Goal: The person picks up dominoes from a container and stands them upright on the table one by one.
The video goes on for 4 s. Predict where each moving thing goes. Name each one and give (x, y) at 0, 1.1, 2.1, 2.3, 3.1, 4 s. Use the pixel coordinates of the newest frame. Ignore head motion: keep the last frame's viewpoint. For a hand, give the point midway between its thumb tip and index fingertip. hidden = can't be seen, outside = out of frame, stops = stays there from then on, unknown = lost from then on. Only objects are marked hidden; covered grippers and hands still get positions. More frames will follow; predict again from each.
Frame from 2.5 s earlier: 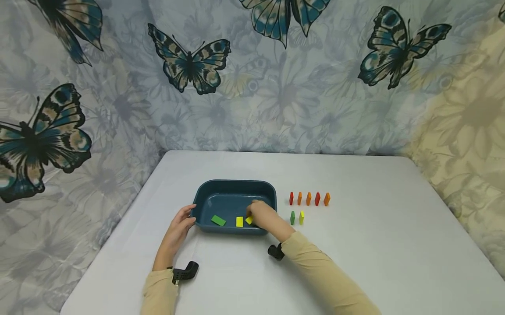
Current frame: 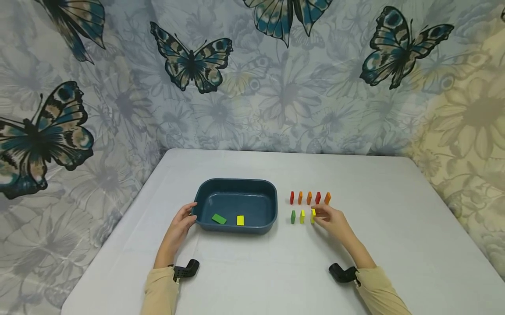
right hand: (320, 214) (318, 216) (277, 200) (252, 207) (243, 221) (245, 207)

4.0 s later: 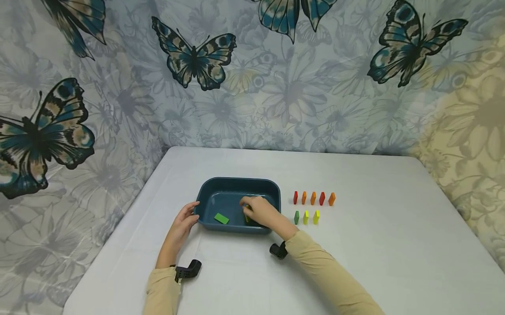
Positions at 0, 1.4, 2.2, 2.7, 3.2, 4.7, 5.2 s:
yellow domino: (248, 218) (251, 202) (289, 195) (319, 201) (329, 212) stops
right hand: (248, 207) (256, 200) (293, 197) (324, 203) (336, 212) (331, 204) (317, 207)

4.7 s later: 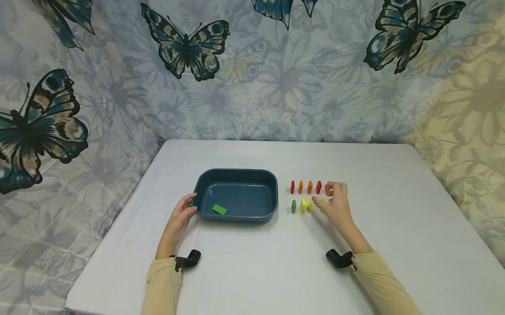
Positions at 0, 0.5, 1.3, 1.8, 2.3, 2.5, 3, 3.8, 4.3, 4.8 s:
yellow domino: (303, 207) (303, 207) (303, 207) (303, 207) (303, 207) (303, 207) (291, 206) (302, 203) stops
right hand: (327, 193) (313, 197) (318, 205) (320, 204) (319, 202) (311, 201) (300, 208) (308, 207) stops

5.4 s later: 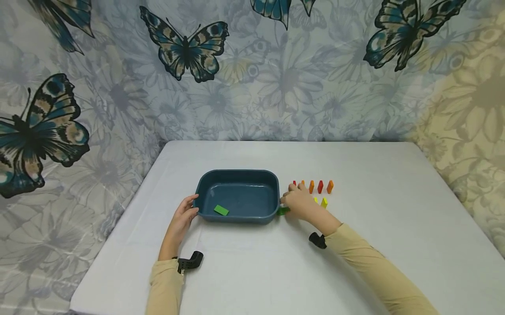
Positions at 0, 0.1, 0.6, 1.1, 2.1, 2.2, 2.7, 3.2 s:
green domino: (283, 211) (282, 211) (288, 204) (294, 204) stops
green domino: (222, 210) (222, 210) (222, 210) (222, 210) (222, 210) (222, 210) (219, 212) (233, 198)
right hand: (290, 210) (290, 213) (294, 205) (300, 205) (239, 194) (230, 200) (230, 212) (240, 201)

